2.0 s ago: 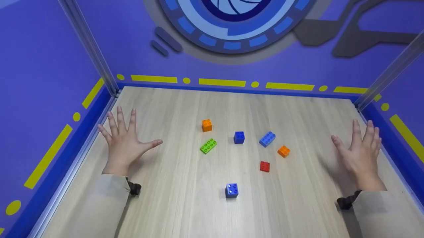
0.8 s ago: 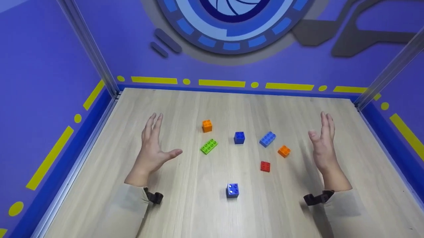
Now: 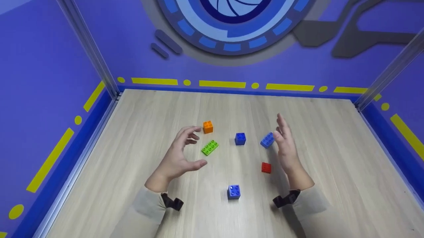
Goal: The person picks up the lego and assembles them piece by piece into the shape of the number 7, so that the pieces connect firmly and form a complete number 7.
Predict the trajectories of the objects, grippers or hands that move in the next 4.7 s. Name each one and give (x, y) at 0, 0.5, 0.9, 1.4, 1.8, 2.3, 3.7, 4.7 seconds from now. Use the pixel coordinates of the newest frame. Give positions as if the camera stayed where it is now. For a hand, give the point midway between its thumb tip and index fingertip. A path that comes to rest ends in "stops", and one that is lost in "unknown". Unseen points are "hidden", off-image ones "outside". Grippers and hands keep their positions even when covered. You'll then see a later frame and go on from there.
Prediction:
dark blue square brick: (240, 139) (240, 139) (240, 139) (240, 139) (240, 138) (238, 139) (248, 155) (238, 178)
left hand: (207, 147) (224, 163) (232, 175) (240, 192) (240, 194) stops
right hand: (278, 125) (256, 130) (248, 133) (245, 139) (243, 138) (240, 138) (252, 158) (238, 179)

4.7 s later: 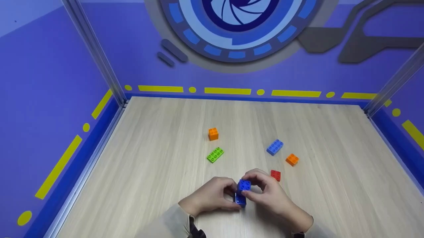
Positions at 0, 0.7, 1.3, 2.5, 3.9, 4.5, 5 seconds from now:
dark blue square brick: (244, 186) (242, 194) stops
right hand: (244, 187) (242, 196) (242, 196) (244, 199) (226, 129) (216, 132) (218, 136)

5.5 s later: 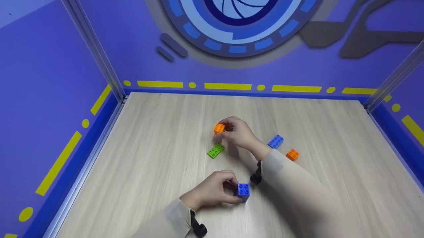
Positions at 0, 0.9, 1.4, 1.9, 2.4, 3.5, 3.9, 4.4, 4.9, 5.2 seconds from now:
tall orange square brick: (219, 130) (236, 147) (244, 159) (247, 172) (245, 184) stops
right hand: (221, 131) (237, 150) (244, 163) (250, 174) (247, 185) stops

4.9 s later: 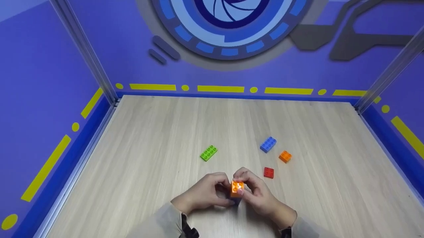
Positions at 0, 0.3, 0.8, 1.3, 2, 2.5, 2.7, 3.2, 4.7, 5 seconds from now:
lime green rectangular brick: (209, 153) (209, 153) (209, 153) (209, 153) (209, 153) (209, 151) (208, 152) (212, 152) (230, 182) (230, 184)
left hand: (235, 200) (234, 200) (235, 199) (231, 187) (213, 147) (211, 154) (211, 157) (214, 157) (228, 187) (228, 189)

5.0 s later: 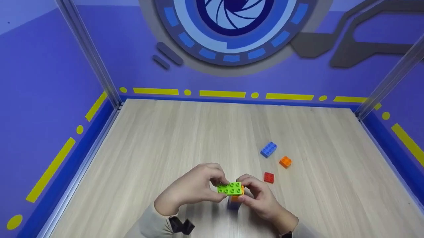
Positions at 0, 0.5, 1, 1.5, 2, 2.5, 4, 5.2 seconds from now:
left hand: (228, 194) (229, 196) (229, 196) (228, 196) (233, 192) (236, 193) (236, 196) (239, 196)

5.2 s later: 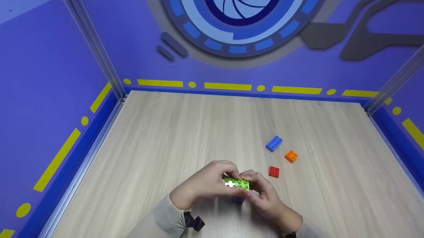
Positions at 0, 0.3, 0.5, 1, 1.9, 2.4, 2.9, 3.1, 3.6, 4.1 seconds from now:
red square brick: (274, 172) (274, 172) (274, 172) (274, 172) (274, 172) (274, 172) (275, 169) (271, 166) (248, 153) (227, 151)
left hand: (244, 190) (243, 188) (244, 177) (259, 159) (273, 170) (274, 174) (274, 172) (270, 169) (247, 156) (227, 156)

